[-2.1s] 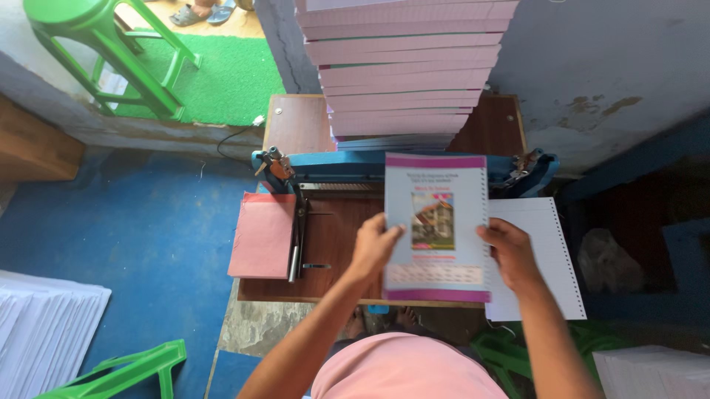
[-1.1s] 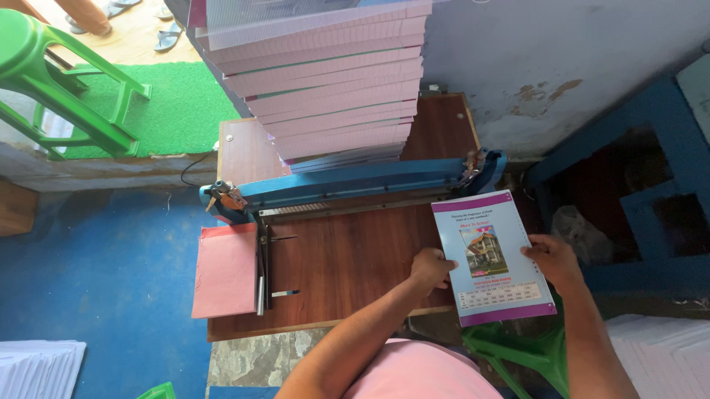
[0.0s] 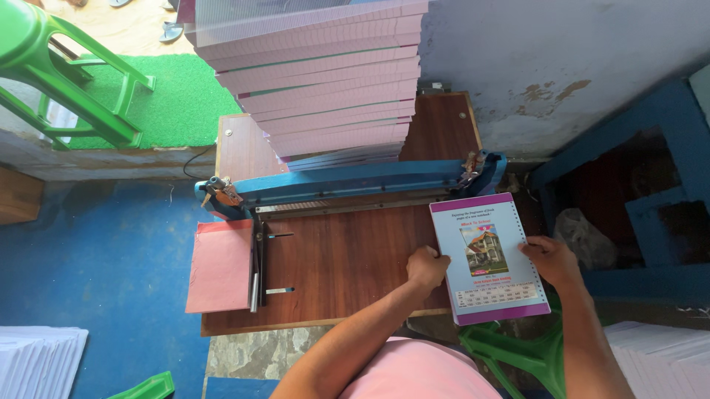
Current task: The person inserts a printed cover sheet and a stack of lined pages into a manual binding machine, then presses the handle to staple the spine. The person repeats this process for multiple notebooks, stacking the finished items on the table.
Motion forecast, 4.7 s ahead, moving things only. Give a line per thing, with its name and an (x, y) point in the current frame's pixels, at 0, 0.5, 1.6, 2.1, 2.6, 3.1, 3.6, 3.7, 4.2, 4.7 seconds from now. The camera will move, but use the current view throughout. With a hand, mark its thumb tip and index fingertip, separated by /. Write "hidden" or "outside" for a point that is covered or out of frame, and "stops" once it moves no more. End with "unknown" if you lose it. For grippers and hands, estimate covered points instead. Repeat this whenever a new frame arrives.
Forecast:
sheet bundle with light blue and purple cover: (488, 257) (488, 257) (475, 263) stops
sheet bundle with purple house-picture cover: hidden hidden outside outside outside outside outside outside outside (376, 28)
left hand: (446, 260)/(439, 264) (473, 259)/(448, 254) (315, 57)/(244, 2) (288, 19)/outside (280, 20)/outside (277, 16)/outside (305, 20)/outside (314, 24)/outside (287, 11)/(292, 5) (271, 53)/(277, 46)
right hand: (519, 246)/(527, 239) (513, 231)/(512, 245) (460, 19)/outside (444, 2)/outside (413, 10)/outside outside outside outside (436, 30)/(438, 16) (499, 45)/(510, 34)

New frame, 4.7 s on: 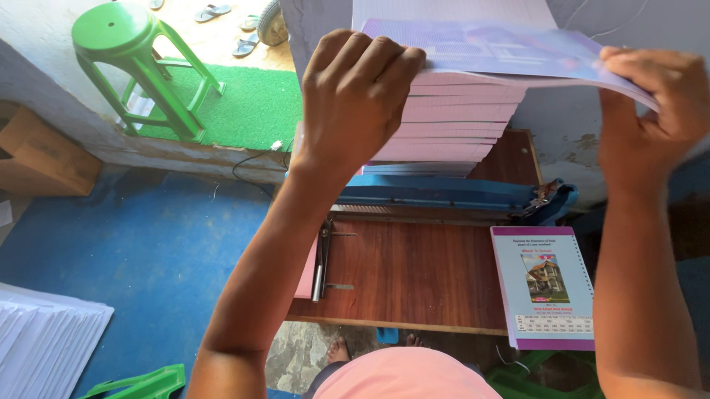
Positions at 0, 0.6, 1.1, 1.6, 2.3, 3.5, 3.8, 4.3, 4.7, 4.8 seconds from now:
sheet bundle with purple house-picture cover: (505, 53) (439, 208) (417, 241) (412, 238) (412, 236) (416, 235) stops
left hand: (410, 61)/(417, 57) (378, 201)/(379, 195) (368, 240)/(363, 220) (361, 237)/(354, 217) (356, 234)/(357, 229) (357, 232)/(358, 226) (357, 237)/(357, 225) (357, 236)/(360, 232) stops
right hand: (595, 85)/(610, 76) (492, 212)/(499, 202) (463, 245)/(463, 236) (463, 239)/(465, 218) (470, 238)/(469, 226) (480, 234)/(478, 228) (479, 239)/(478, 230) (479, 236)/(477, 226) (483, 236)/(478, 231) (488, 234)/(478, 233)

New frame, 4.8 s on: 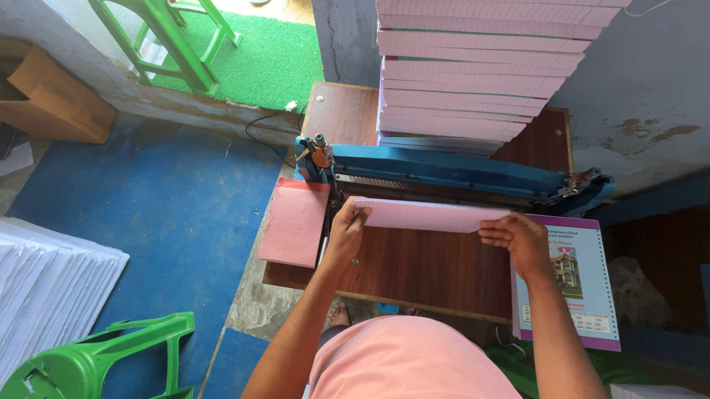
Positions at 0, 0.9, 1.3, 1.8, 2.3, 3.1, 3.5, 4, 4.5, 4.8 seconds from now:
sheet bundle with purple house-picture cover: (429, 215) (423, 246) (421, 232) (414, 228) (398, 224) stops
left hand: (368, 209)/(371, 206) (357, 261)/(375, 254) (357, 250)/(375, 237) (377, 277)/(368, 265) (387, 247)/(386, 252) (377, 245)/(374, 246) (376, 243)/(373, 244) (369, 236)/(369, 236) (378, 235)/(376, 236) (379, 238)/(375, 238)
right hand: (505, 217)/(494, 215) (483, 269)/(486, 263) (475, 256)/(475, 250) (466, 247)/(468, 240) (451, 242)/(453, 233) (448, 236)/(448, 224) (433, 251)/(438, 226) (432, 260)/(434, 222) (434, 260)/(436, 218) (436, 261)/(442, 215)

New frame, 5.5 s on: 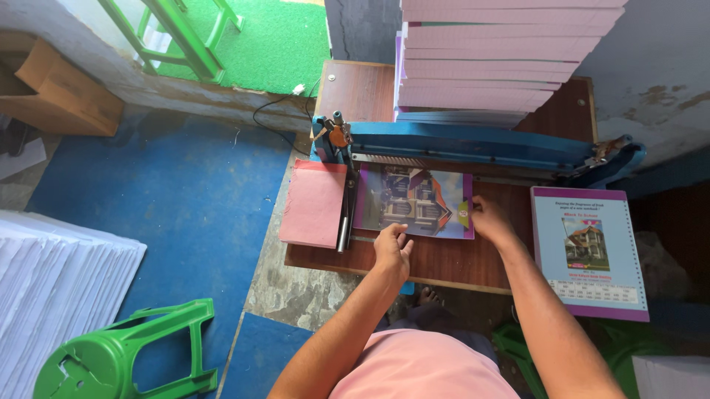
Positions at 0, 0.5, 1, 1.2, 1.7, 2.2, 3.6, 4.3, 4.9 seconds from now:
sheet bundle with purple house-picture cover: (414, 201) (416, 200) (417, 200) (418, 199) (420, 199) (417, 204) (453, 191) (505, 217) (568, 256)
left hand: (403, 226)/(397, 223) (402, 231)/(396, 226) (401, 229)/(398, 225) (403, 229)/(397, 225) (404, 231)/(398, 227) (405, 247)/(404, 239) (427, 202)/(438, 184) (459, 207)/(455, 203) (510, 246)/(507, 239)
right hand: (467, 206)/(465, 196) (470, 204)/(465, 196) (468, 202)/(468, 196) (467, 199)/(469, 194) (469, 201)/(471, 194) (466, 215)/(475, 200) (466, 219)/(468, 190) (542, 240)/(540, 232) (596, 273)/(603, 265)

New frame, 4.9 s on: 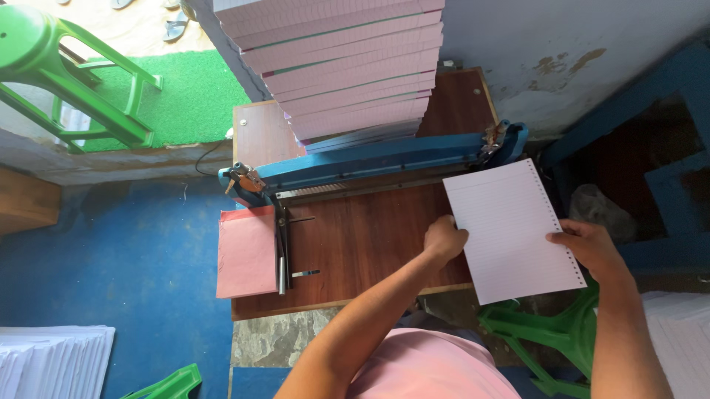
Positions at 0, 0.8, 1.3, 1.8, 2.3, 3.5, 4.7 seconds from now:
left hand: (461, 235)/(459, 228) (471, 235)/(470, 231) (475, 233)/(468, 229) (485, 235)/(475, 228) (482, 230)/(467, 225) (401, 196)/(403, 193) (394, 210)/(398, 208)
right hand: (546, 238)/(552, 228) (545, 239)/(552, 226) (548, 217)/(556, 220) (550, 208)/(544, 222) (550, 204)/(543, 216) unknown

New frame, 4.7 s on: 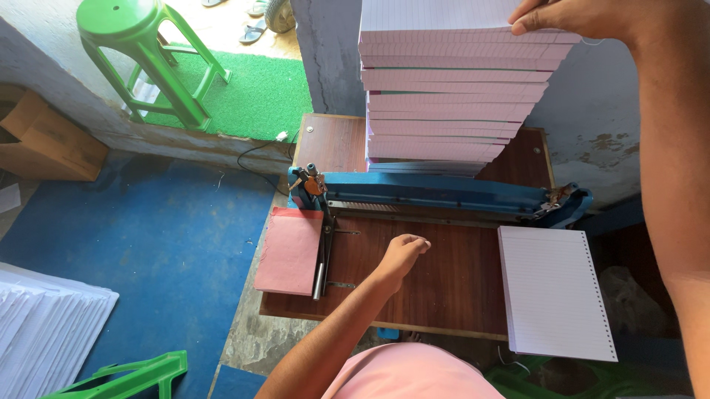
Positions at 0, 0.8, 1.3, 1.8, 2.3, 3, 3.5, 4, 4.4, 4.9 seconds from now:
bundle of lined pages: (455, 11) (451, 8) (451, 10) (454, 7) (452, 11) (470, 23) (472, 27) (477, 21) (481, 26) (433, 131)
left hand: (426, 244)/(428, 243) (430, 214)/(435, 219) (448, 117)/(458, 118) (470, 45)/(480, 48) (474, 42)/(484, 46) (431, 39)/(442, 52) (432, 40)/(443, 53) (422, 33)/(437, 47) (415, 38)/(429, 56) (370, 187)/(381, 199)
right hand: (518, 28)/(526, 20) (536, 20)/(534, 28) (533, 29)/(527, 35) (530, 24)/(522, 24) (538, 37)/(532, 41) (615, 16)/(616, 37) (589, 21)/(576, 36) (586, 21)/(578, 19) (597, 26)/(574, 23) (511, 187)/(498, 177)

